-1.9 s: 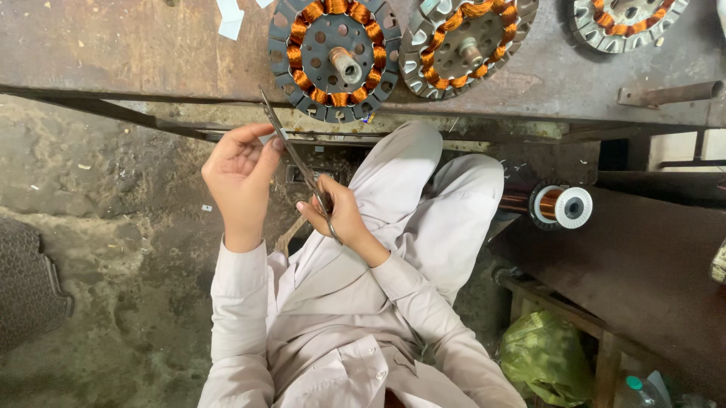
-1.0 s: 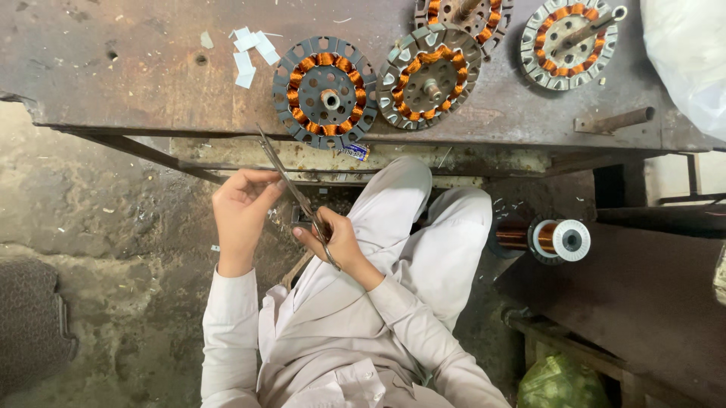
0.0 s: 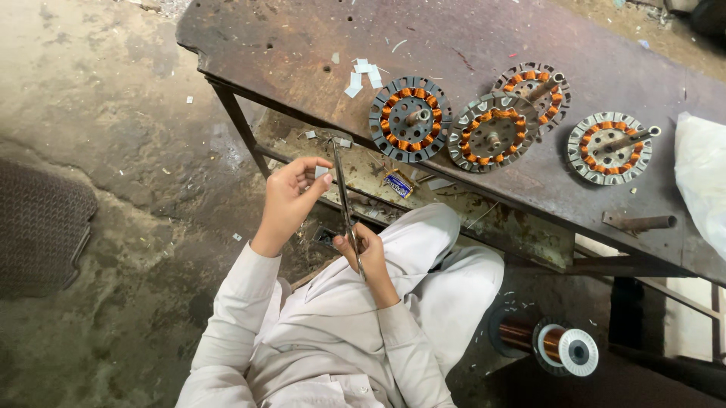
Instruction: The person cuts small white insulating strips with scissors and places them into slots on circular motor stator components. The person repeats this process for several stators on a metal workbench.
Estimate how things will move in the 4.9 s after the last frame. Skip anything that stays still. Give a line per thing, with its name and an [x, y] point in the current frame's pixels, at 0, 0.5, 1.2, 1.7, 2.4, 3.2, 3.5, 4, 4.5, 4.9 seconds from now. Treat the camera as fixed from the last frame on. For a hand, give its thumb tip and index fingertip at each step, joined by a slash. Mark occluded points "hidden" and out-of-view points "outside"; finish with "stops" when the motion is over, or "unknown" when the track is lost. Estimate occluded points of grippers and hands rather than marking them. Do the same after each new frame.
large metal scissors: [347, 220] [346, 222] [345, 229] [330, 255] [328, 245] [334, 246] [337, 244] [350, 240] stops
small white insulating strip: [322, 172] [323, 173] [315, 170] [315, 164] [316, 174] [338, 187] [342, 192] [357, 210] stops
left hand: [328, 179]/[329, 167] [327, 179]/[329, 166] [310, 169]/[313, 155] [312, 163]/[312, 155] [308, 168]/[314, 161] [337, 186]/[337, 174] [341, 192]/[340, 178] [355, 208]/[352, 197] [356, 211]/[355, 202] [358, 212]/[356, 202]
right hand: [336, 239]/[349, 246] [336, 244]/[346, 249] [336, 250]/[345, 255] [327, 285]/[328, 283] [318, 276]/[322, 268] [316, 270]/[330, 280] [319, 281]/[322, 259] [331, 273]/[333, 254] [331, 267]/[339, 271] [326, 280]/[331, 257]

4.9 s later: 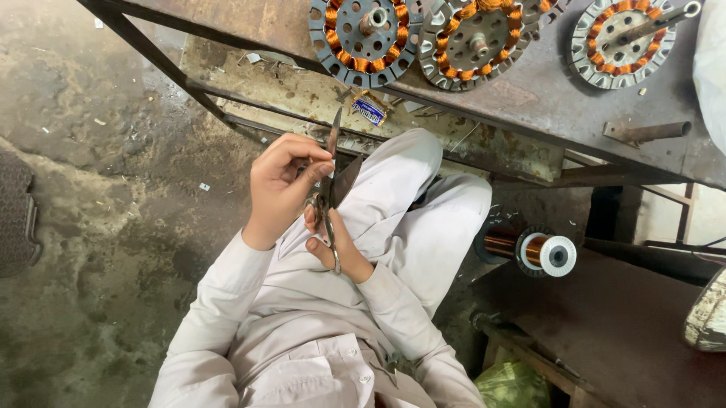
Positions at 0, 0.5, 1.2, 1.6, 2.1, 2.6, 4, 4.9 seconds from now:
large metal scissors: [324, 195] [327, 193] [324, 194] [326, 194] [328, 195] [328, 193] [307, 210] [321, 223]
small white insulating strip: [330, 168] [327, 162] [321, 158] [320, 160] [309, 153] [316, 154] [278, 137] [320, 181]
left hand: [329, 165]/[324, 155] [324, 164]/[322, 152] [317, 157]/[313, 149] [313, 158]/[309, 149] [297, 152]/[296, 142] [310, 156]/[307, 148] [272, 133]/[268, 118] [312, 180]/[312, 167]
right hand: [305, 243]/[307, 216] [307, 227]/[316, 227] [311, 229]/[321, 234] [307, 226]/[319, 231] [313, 220]/[318, 225] [313, 219]/[316, 228] [291, 254]/[307, 239] [299, 238]/[316, 245]

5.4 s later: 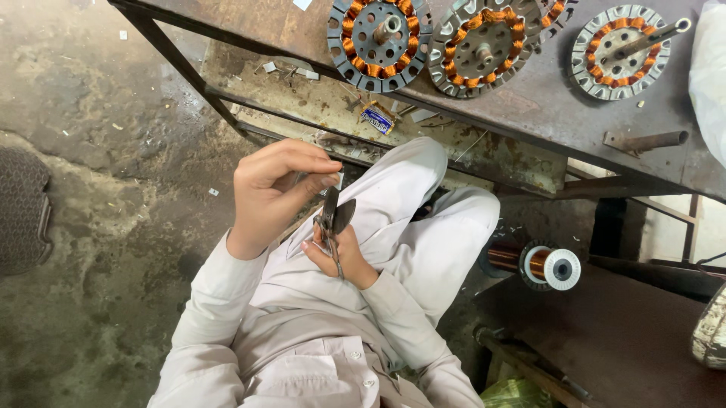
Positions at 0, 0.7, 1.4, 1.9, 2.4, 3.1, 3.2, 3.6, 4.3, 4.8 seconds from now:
large metal scissors: [329, 226] [334, 228] [342, 229] [340, 224] [384, 284] [364, 285] stops
small white insulating strip: [340, 179] [345, 183] [355, 192] [311, 162] [436, 221] [444, 236] [444, 236] [439, 239] [442, 236] [433, 236]
left hand: [333, 179]/[332, 165] [339, 185]/[334, 172] [348, 195]/[349, 183] [305, 165]/[297, 144] [430, 226]/[432, 214] [435, 234]/[440, 229] [436, 235]/[440, 231] [432, 239]/[434, 237] [433, 239]/[431, 237] [432, 233]/[433, 230]
right hand: [304, 244]/[323, 244] [312, 236]/[330, 248] [317, 238]/[334, 247] [329, 239]/[360, 246] [412, 308]/[418, 280] [447, 243]/[450, 239] [446, 244]/[449, 239] [446, 242]/[448, 240] [448, 241]/[455, 238] [434, 242]/[436, 237]

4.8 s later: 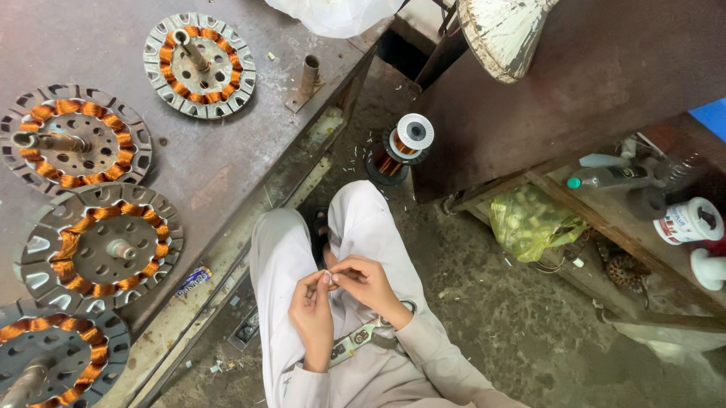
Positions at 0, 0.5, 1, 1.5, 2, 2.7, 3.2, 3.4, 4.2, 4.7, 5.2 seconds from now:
small white insulating strip: [330, 277] [334, 276] [330, 261] [342, 268] [329, 265] [326, 268] [341, 271] [340, 274] [341, 271] [340, 274] [338, 277]
left hand: [326, 278]/[325, 272] [330, 278]/[330, 274] [330, 267]/[325, 260] [340, 274]/[338, 269] [329, 273]/[325, 267] [324, 279]/[319, 267] [334, 279]/[336, 270] [336, 281]/[337, 274] [339, 282]/[338, 274] [337, 282]/[339, 276] [337, 283]/[335, 279]
right hand: [335, 278]/[332, 273] [338, 279]/[336, 277] [343, 264]/[339, 258] [346, 266]/[346, 266] [339, 272]/[335, 257] [334, 280]/[333, 272] [345, 271]/[343, 264] [344, 274]/[343, 272] [345, 270]/[343, 269] [344, 271]/[343, 270] [342, 276]/[342, 277]

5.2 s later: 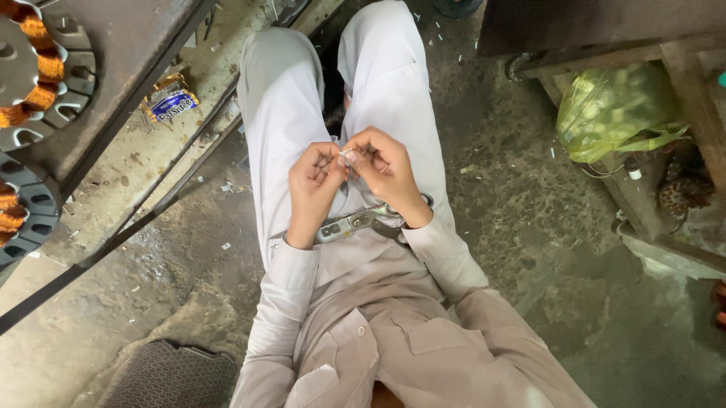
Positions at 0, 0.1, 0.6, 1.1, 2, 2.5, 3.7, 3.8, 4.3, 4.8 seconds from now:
small white insulating strip: [345, 154] [343, 154] [348, 153] [346, 152] [340, 173] [24, 56] hidden hidden hidden hidden
dark copper-wound stator with some white slot inserts: [16, 59] [16, 59] [16, 59] [16, 59] [16, 59] [16, 59] outside [6, 57] [3, 48] [21, 47]
left hand: [343, 161]/[342, 156] [343, 160]/[341, 154] [344, 156]/[343, 153] [339, 150]/[340, 143] [337, 171]/[328, 174] outside outside outside outside outside
right hand: [349, 154]/[349, 155] [348, 154]/[348, 154] [352, 155]/[352, 154] [352, 161]/[347, 151] [340, 185]/[330, 169] [54, 72]/[34, 43] outside outside outside [3, 31]/[11, 25]

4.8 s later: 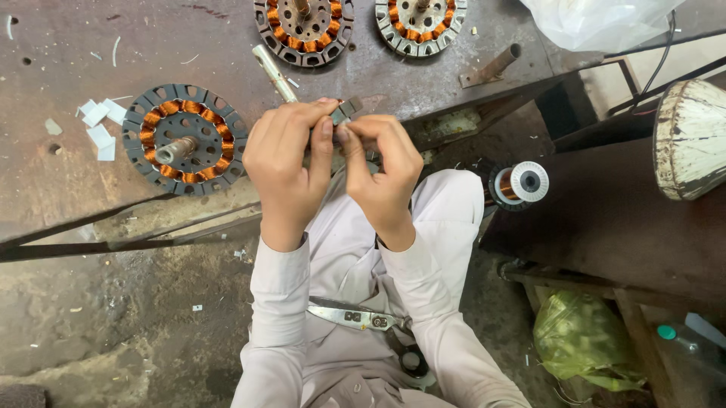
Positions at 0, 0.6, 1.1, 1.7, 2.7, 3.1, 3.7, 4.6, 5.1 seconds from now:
small white insulating strip: hidden hidden [339, 120] hidden [336, 101] [330, 103] [327, 122] [333, 110] [333, 93]
dark copper-wound stator with some white slot inserts: [318, 128] [319, 123] [316, 125] [317, 124] [294, 99] [293, 91] [293, 91] [291, 99] [309, 111]
left hand: [327, 117]/[327, 108] [328, 110]/[333, 105] [324, 109]/[328, 104] [329, 108]/[330, 104] [264, 39]/[274, 42] [296, 105]/[292, 87] [323, 119]/[317, 119] [274, 21]/[266, 14] [318, 88]/[319, 77]
right hand: [345, 126]/[352, 126] [346, 127]/[348, 119] [341, 125]/[350, 115] [347, 117]/[353, 111] [342, 103]/[353, 86] [340, 105]/[343, 94] [336, 118]/[335, 110] [337, 117]/[339, 108] [336, 107]/[340, 97]

